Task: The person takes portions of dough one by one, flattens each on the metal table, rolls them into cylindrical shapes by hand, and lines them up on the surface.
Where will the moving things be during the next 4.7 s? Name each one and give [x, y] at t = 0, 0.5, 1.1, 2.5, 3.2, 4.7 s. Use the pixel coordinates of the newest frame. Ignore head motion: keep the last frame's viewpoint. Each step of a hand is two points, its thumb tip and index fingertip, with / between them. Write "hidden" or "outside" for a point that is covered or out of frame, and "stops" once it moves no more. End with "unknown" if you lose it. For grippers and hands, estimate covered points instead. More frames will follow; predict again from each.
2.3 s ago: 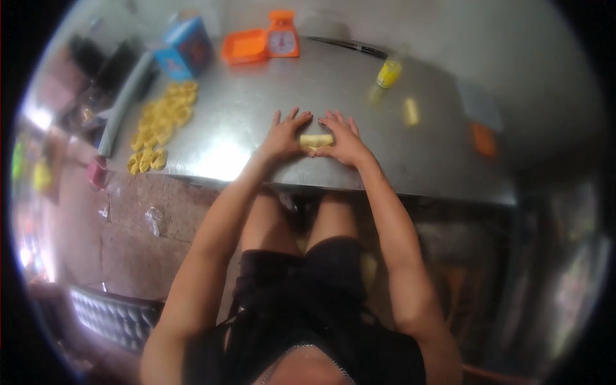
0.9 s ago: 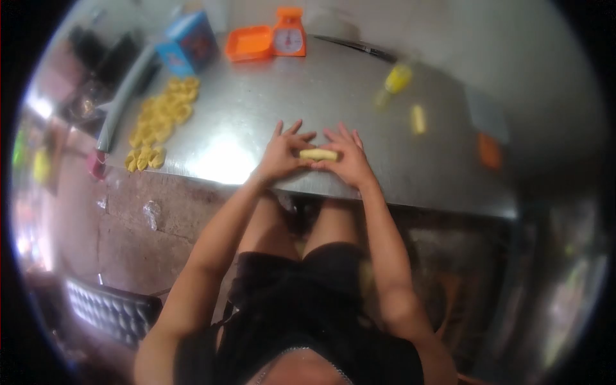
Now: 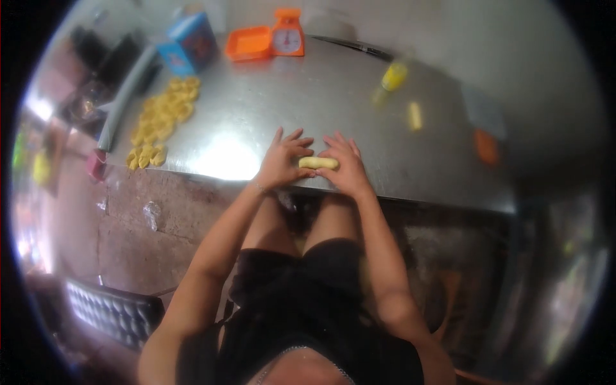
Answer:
yellow dough portion: [319, 163] [317, 146] [317, 150] [327, 160] [342, 129] [322, 155]
left hand: [313, 176]/[311, 152] [271, 140]/[272, 128] [278, 144]/[276, 131] [314, 170]/[310, 139] [369, 113]/[352, 90] [279, 144]/[273, 134]
right hand: [318, 174]/[320, 152] [289, 144]/[316, 118] [299, 165]/[318, 132] [342, 175]/[345, 158] [367, 176]/[377, 161] [322, 161]/[325, 150]

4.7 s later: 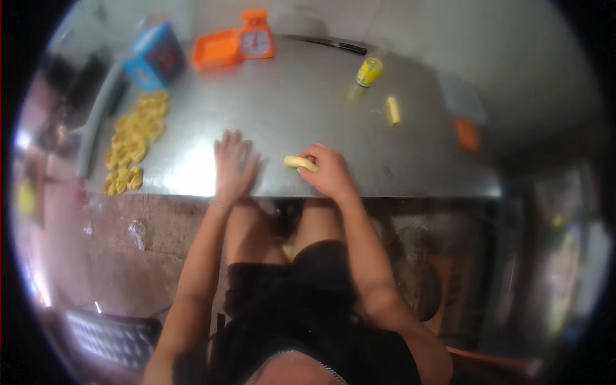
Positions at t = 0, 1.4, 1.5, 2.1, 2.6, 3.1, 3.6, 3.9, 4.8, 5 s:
yellow dough portion: [301, 163] [404, 118] [405, 115] stops
yellow dough portion: hidden hidden hidden hidden [144, 134] [309, 148] [307, 149] [304, 146] [305, 150] [305, 152]
left hand: [255, 155]/[248, 144] [257, 153]/[250, 141] [258, 154]/[249, 141] [151, 151]/[146, 145] [158, 138]/[155, 129] [309, 148]/[300, 134] [299, 166]/[304, 139] [305, 178]/[307, 146] [308, 186]/[306, 157] [315, 189]/[307, 161]
right hand: [302, 169]/[304, 157] [399, 105]/[404, 108] [400, 103]/[406, 106] [422, 181]/[423, 178] [416, 199]/[419, 194] [338, 167]/[342, 156] [316, 162]/[310, 138] [314, 169]/[310, 144] [314, 193]/[313, 161] [318, 194]/[317, 161]

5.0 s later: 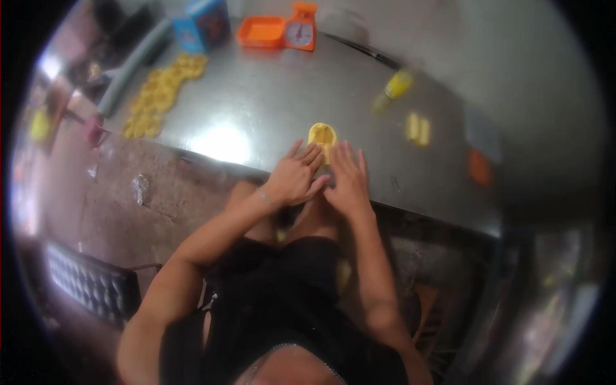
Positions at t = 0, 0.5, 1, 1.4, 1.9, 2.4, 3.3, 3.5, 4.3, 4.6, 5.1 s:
left hand: [323, 177]/[321, 150] [329, 192]/[323, 157] [331, 145]/[323, 119] [320, 126]/[317, 120] [320, 138]/[320, 131] [318, 139]/[318, 128] [320, 148]/[320, 133] [321, 153]/[322, 134] [312, 165]/[321, 119] [313, 167]/[321, 129] [319, 159]/[319, 141]
right hand: [324, 183]/[331, 152] [322, 189]/[327, 157] [329, 150]/[328, 121] [325, 129]/[329, 119] [328, 139]/[328, 136] [324, 136]/[328, 127] [322, 149]/[326, 134] [321, 154]/[328, 131] [318, 168]/[335, 125] [317, 168]/[330, 130] [321, 159]/[325, 141]

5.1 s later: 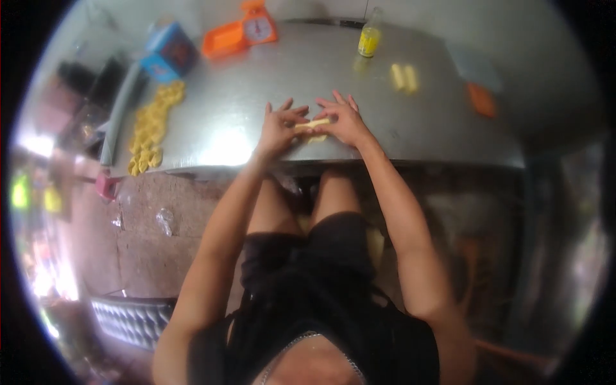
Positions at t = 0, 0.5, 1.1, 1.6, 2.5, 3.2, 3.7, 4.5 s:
yellow dough portion: [314, 127] [314, 128] [315, 138] [321, 140] [312, 102] [318, 128] [321, 133] [324, 129]
left hand: [313, 135]/[308, 118] [312, 141]/[306, 121] [315, 149]/[310, 128] [313, 151]/[310, 139] [259, 114]/[262, 98] [311, 139]/[302, 111] [312, 141]/[309, 124] [315, 149]/[310, 137]
right hand: [315, 134]/[314, 116] [316, 140]/[314, 117] [317, 151]/[315, 132] [321, 151]/[322, 138] [281, 87]/[301, 64] [338, 136]/[339, 116] [328, 145]/[324, 126] [324, 143]/[318, 129]

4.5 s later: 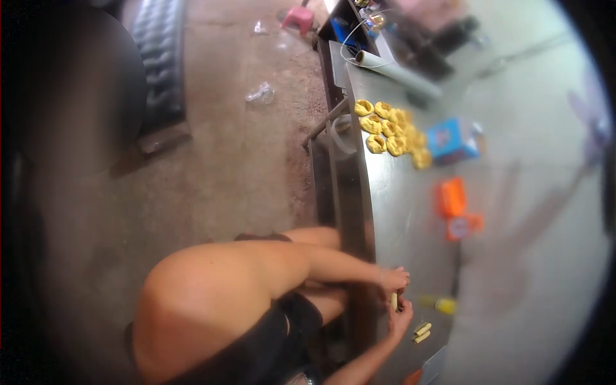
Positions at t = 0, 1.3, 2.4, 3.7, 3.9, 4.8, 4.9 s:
yellow dough portion: [395, 301] [422, 348] stops
yellow dough portion: hidden hidden hidden [405, 168] [432, 267] [417, 289] [415, 289]
left hand: [385, 303]/[392, 296] [407, 299]/[409, 293] [409, 296]/[414, 289] [397, 181]/[410, 170] [424, 274]/[436, 264] [395, 300]/[413, 292] [389, 303]/[410, 291]
right hand: [387, 305]/[396, 299] [422, 350]/[424, 353] [425, 348]/[426, 353] [392, 353]/[392, 353] [396, 343]/[397, 343] [404, 299]/[414, 295] [398, 299]/[410, 296]

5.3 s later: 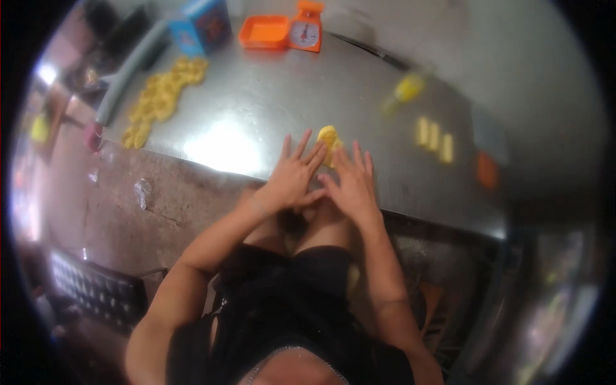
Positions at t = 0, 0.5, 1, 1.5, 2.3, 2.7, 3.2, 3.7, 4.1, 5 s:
left hand: [328, 193]/[325, 145] [338, 162]/[326, 112] [337, 193]/[333, 143] [329, 202]/[333, 158] [327, 141]/[324, 122] [325, 131]/[323, 120] [328, 140]/[324, 125] [330, 151]/[324, 136] [334, 157]/[327, 138] [332, 176]/[325, 126]
right hand: [321, 177]/[335, 149] [326, 148]/[335, 119] [325, 174]/[340, 142] [325, 195]/[340, 158] [341, 131]/[339, 116] [329, 131]/[330, 124] [330, 139]/[331, 128] [331, 152]/[331, 133] [332, 158]/[332, 136] [333, 177]/[335, 125]

